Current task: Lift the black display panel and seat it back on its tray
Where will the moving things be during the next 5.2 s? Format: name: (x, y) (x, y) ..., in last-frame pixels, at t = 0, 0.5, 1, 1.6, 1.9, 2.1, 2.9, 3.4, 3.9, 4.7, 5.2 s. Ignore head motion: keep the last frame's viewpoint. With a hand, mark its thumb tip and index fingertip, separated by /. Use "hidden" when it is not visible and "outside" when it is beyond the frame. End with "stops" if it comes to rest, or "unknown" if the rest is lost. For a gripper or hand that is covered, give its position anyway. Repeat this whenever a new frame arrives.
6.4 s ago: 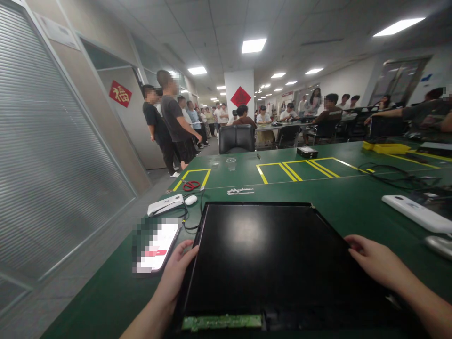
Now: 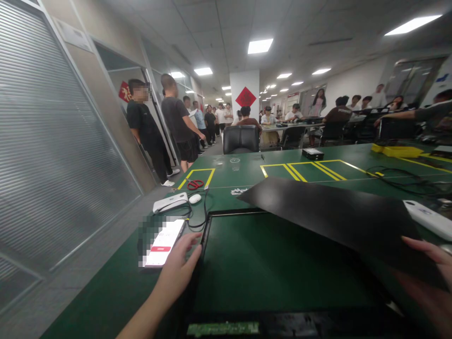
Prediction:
black display panel: (339, 215) (299, 237) (258, 242) (255, 243) (258, 246) (261, 247) (268, 249) (264, 249) (270, 251) stops
left hand: (201, 245)/(204, 237) (195, 239)/(206, 233) (182, 238)/(191, 222) (185, 241)/(191, 224) (190, 244)/(193, 229) (197, 247)/(199, 231) (206, 248)/(207, 230) (200, 250)/(202, 235) (207, 247)/(207, 234) (211, 247)/(212, 232) (212, 253)/(212, 240)
right hand: (394, 239)/(403, 239) (389, 249)/(402, 243) unknown

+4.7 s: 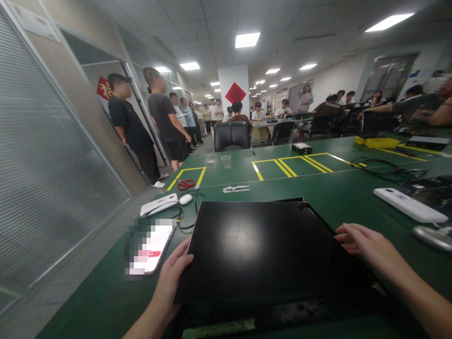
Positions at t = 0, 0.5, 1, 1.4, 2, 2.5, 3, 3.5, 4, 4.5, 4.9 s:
left hand: (195, 251)/(197, 235) (197, 257)/(197, 244) (195, 257)/(197, 242) (192, 259)/(196, 245) (194, 260)/(196, 244) (197, 252)/(198, 242) (198, 249)/(197, 242) (195, 248)/(194, 242) (196, 249)/(194, 243) stops

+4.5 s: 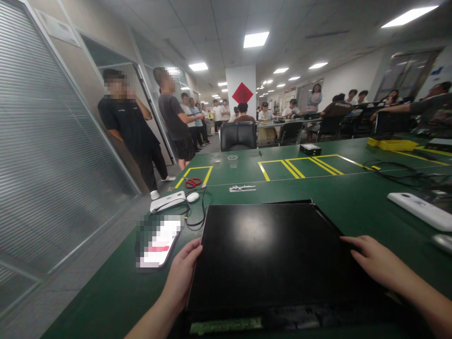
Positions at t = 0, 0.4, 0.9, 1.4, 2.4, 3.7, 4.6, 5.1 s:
left hand: (207, 246)/(206, 239) (208, 246)/(207, 237) (204, 249)/(204, 237) (203, 256)/(204, 245) (206, 262)/(206, 247) (193, 327)/(224, 293) (189, 327)/(219, 296) (187, 333)/(218, 299)

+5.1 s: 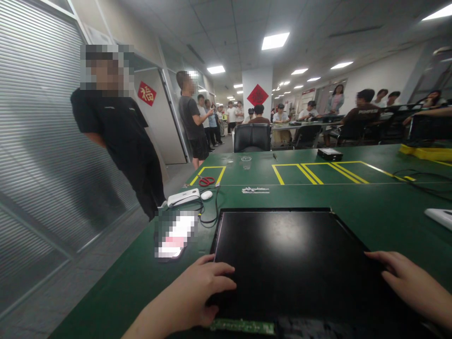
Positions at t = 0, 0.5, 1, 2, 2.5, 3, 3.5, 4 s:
left hand: (211, 319)/(239, 293) (216, 272)/(224, 259) (212, 256)/(210, 263) (215, 242)/(205, 249) (219, 237)/(207, 246) (226, 245)/(219, 235) (226, 249)/(226, 248) (225, 250)/(229, 248)

